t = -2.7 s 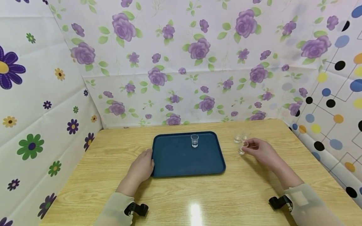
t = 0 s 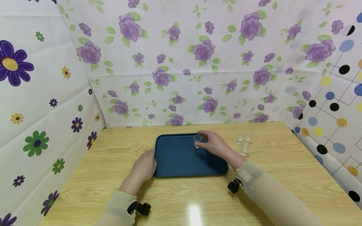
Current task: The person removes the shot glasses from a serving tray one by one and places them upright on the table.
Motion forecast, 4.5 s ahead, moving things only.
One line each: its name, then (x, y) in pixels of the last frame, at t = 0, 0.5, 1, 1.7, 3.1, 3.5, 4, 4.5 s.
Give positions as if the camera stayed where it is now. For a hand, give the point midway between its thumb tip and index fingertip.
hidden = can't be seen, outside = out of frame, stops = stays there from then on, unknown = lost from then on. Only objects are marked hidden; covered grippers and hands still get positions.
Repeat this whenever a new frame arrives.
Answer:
clear shot glass: (197, 141) (197, 142) (198, 142) (199, 143) (226, 141) (238, 139) (252, 136) (259, 139)
right hand: (194, 137) (194, 138) (193, 140) (194, 140) (221, 138) (233, 135) (246, 132) (253, 135)

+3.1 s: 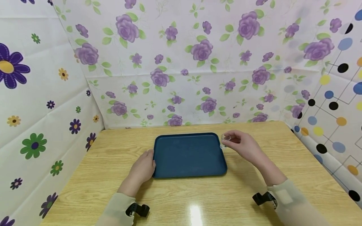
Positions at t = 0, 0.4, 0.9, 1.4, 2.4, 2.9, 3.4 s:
clear shot glass: (225, 141) (237, 139) (251, 136) (258, 139) (254, 147) stops
right hand: (220, 138) (232, 135) (245, 132) (252, 135) (248, 142) stops

